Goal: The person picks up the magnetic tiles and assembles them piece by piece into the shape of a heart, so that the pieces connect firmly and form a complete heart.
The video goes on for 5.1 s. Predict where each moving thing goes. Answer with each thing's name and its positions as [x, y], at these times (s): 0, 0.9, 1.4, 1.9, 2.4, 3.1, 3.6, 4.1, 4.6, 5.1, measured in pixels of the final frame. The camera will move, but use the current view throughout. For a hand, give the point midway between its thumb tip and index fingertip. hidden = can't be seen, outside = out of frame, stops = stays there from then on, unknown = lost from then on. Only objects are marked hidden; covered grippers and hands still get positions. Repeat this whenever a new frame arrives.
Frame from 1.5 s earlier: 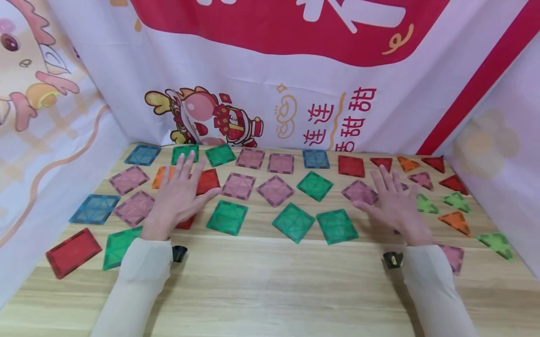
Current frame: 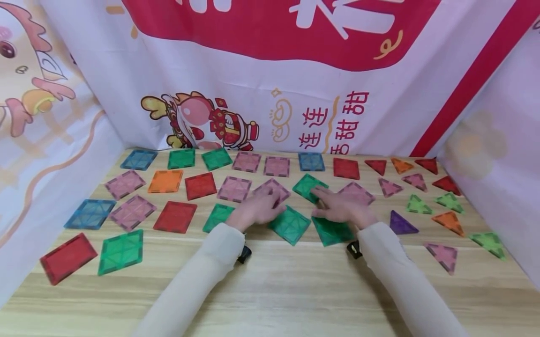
pink square magnetic tile: [274, 190] [283, 193] stops
green square magnetic tile: [332, 229] [333, 232] [334, 231] [332, 229] [323, 225] [317, 226] stops
left hand: [280, 199] [288, 208] [291, 210] [288, 211] [284, 211] [287, 210] [286, 215] stops
right hand: [306, 199] [304, 204] [303, 209] [315, 216] [308, 215] [302, 218] [304, 216] [307, 213] [343, 191] [348, 196]

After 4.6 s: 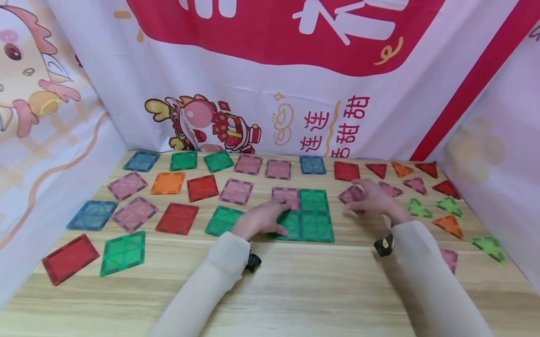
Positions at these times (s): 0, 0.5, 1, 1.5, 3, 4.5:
pink square magnetic tile: [354, 197] [353, 198] [348, 197] [343, 186] [318, 182] [318, 181]
right hand: [344, 193] [349, 199] [347, 193] [342, 180] [315, 178] [318, 175]

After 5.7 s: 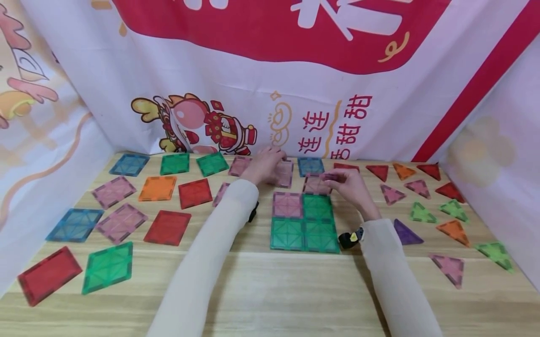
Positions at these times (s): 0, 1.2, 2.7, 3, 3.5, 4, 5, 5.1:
pink square magnetic tile: [223, 195] [223, 195] [234, 200] [236, 200] [243, 198] [254, 194] [261, 197] [266, 197]
left hand: [280, 172] [281, 180] [236, 191] [238, 198] [244, 200] [249, 202] [257, 184] [261, 185]

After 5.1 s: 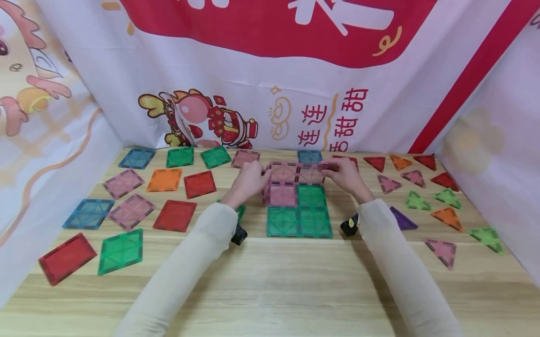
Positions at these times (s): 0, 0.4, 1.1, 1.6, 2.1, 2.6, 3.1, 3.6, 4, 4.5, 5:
green square magnetic tile: [239, 213] [239, 213] [229, 215] [231, 216] [237, 216] [263, 208] stops
left hand: [262, 176] [260, 179] [232, 212] [234, 217] [240, 215] [260, 208] [265, 202] stops
right hand: [315, 168] [315, 168] [315, 168] [315, 168] [315, 168] [315, 167] [315, 167] [316, 168] [315, 168] [337, 165] [334, 166]

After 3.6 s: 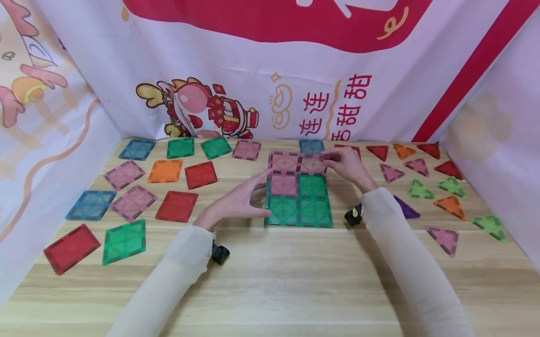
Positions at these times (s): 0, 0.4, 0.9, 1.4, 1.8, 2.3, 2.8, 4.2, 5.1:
red square magnetic tile: [351, 150] [351, 150] [344, 154] [347, 159] [349, 172] [344, 172] [330, 178] stops
blue square magnetic tile: [311, 146] [311, 146] [311, 146] [311, 146] [311, 146] [311, 146] [311, 146] [311, 146] [324, 157]
right hand: [317, 158] [317, 158] [339, 155] [336, 157] [339, 168] [337, 165] [328, 173] [319, 150] [320, 159]

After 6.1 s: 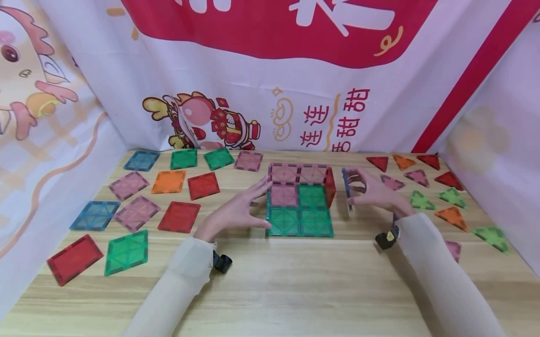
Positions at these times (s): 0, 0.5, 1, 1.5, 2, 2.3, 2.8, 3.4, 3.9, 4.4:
pink square magnetic tile: [284, 196] [284, 196] [284, 196] [284, 196] [293, 190] [302, 188] [309, 194] stops
green square magnetic tile: [312, 197] [312, 197] [312, 197] [312, 197] [319, 199] [320, 201] [313, 211] stops
green square magnetic tile: [284, 221] [284, 221] [284, 221] [284, 221] [282, 212] [282, 202] [282, 195] stops
green square magnetic tile: [316, 223] [316, 223] [316, 223] [316, 223] [311, 223] [299, 219] [284, 213] stops
pink square magnetic tile: [313, 175] [313, 175] [313, 175] [313, 175] [325, 178] [333, 185] [334, 198] stops
pink square magnetic tile: [284, 173] [284, 173] [284, 173] [284, 173] [300, 170] [315, 171] [327, 178] stops
pink square magnetic tile: [270, 181] [270, 181] [270, 181] [270, 181] [281, 174] [294, 170] [308, 173] stops
green square magnetic tile: [268, 210] [268, 210] [268, 210] [268, 210] [269, 194] [271, 183] [280, 174] stops
red square magnetic tile: [330, 186] [330, 186] [330, 186] [330, 186] [338, 190] [338, 207] [320, 226] [316, 229] stops
blue square magnetic tile: [347, 189] [338, 212] [335, 213] [335, 213] [329, 219] [314, 227] [286, 228] [281, 228] stops
right hand: [341, 185] [335, 209] [332, 206] [323, 163] [332, 173] [338, 185] [329, 207] stops

